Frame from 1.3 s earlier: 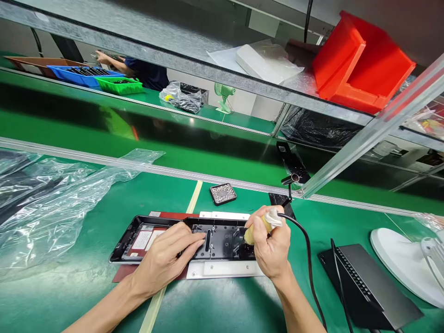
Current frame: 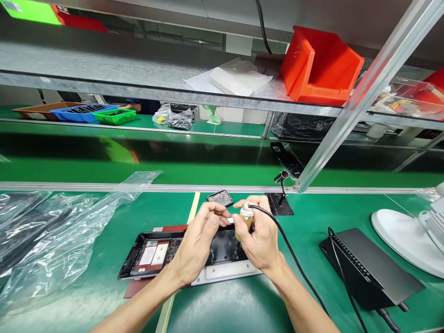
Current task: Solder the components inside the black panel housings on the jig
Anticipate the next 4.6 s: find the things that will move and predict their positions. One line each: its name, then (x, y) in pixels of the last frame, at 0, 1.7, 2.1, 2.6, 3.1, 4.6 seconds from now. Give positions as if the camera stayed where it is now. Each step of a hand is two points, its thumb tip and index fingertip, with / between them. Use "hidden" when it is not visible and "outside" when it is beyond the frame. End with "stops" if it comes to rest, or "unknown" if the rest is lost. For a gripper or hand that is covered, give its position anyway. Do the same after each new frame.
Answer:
left hand: (216, 213)/(226, 210) (236, 202)/(241, 216) (238, 197)/(243, 218) (240, 201)/(242, 217) (239, 201)/(242, 218) (235, 201)/(246, 220)
right hand: (236, 215)/(236, 210) (235, 207)/(229, 215) (242, 208)/(235, 218) stops

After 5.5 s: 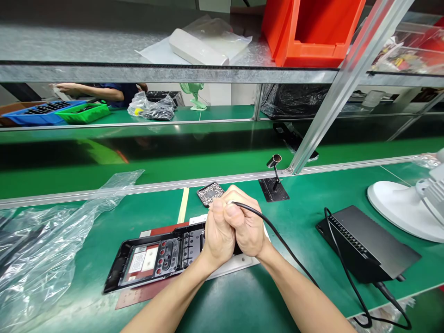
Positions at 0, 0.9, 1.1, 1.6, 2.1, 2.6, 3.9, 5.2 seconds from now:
corded soldering iron with yellowish handle: (230, 215) (231, 215) (226, 222) (226, 226) (223, 228) (220, 229) stops
left hand: (218, 201)/(235, 216) (222, 202)/(247, 221) (197, 211)/(221, 225) (193, 232)/(190, 247) stops
right hand: (226, 206)/(219, 218) (231, 201)/(211, 209) (234, 200)/(213, 213) (237, 197)/(228, 219) (237, 199)/(229, 220) (232, 203)/(225, 224) stops

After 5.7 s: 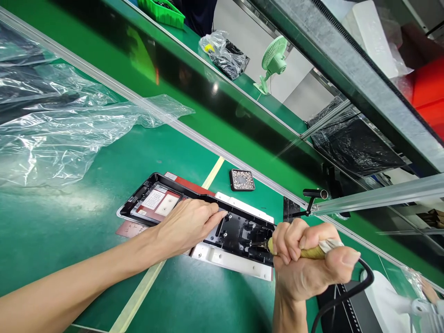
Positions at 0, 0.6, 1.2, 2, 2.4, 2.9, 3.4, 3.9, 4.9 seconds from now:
left hand: (224, 210)/(207, 223) (222, 227)/(203, 225) (217, 227)/(207, 223) stops
right hand: (350, 245)/(306, 250) (351, 247)/(307, 252) (353, 247)/(307, 252) (355, 248)/(305, 252) (357, 250)/(307, 253) (352, 246)/(304, 251) (348, 240)/(305, 250) (346, 239)/(306, 249) (338, 235)/(309, 249)

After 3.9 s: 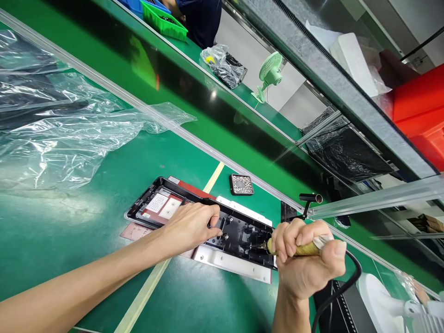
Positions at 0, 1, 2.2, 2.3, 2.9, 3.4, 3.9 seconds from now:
corded soldering iron with yellowish handle: (293, 247) (293, 246) (313, 245) (314, 242) (299, 227) (294, 224) (300, 224)
right hand: (337, 236)/(304, 246) (331, 233)/(306, 247) (377, 238)/(335, 248) (377, 233)/(336, 241) (343, 210)/(315, 223) (332, 207)/(306, 219) (329, 207)/(303, 218)

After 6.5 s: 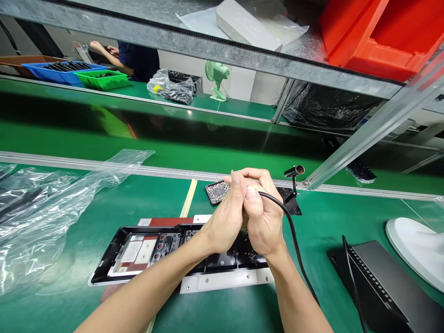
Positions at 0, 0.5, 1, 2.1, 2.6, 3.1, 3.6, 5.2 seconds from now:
corded soldering iron with yellowish handle: (245, 211) (249, 207) (249, 209) (249, 207) (250, 205) stops
left hand: (238, 172)/(272, 196) (240, 176)/(271, 194) (239, 181)/(263, 204) (243, 179)/(255, 204) (244, 181)/(257, 201) (244, 182)/(257, 199) unknown
right hand: (248, 189)/(225, 179) (250, 188)/(227, 179) (252, 192)/(222, 198) (253, 188)/(243, 213) (253, 188)/(240, 212) (254, 188)/(236, 210) (254, 187)/(236, 208) (253, 187)/(245, 211)

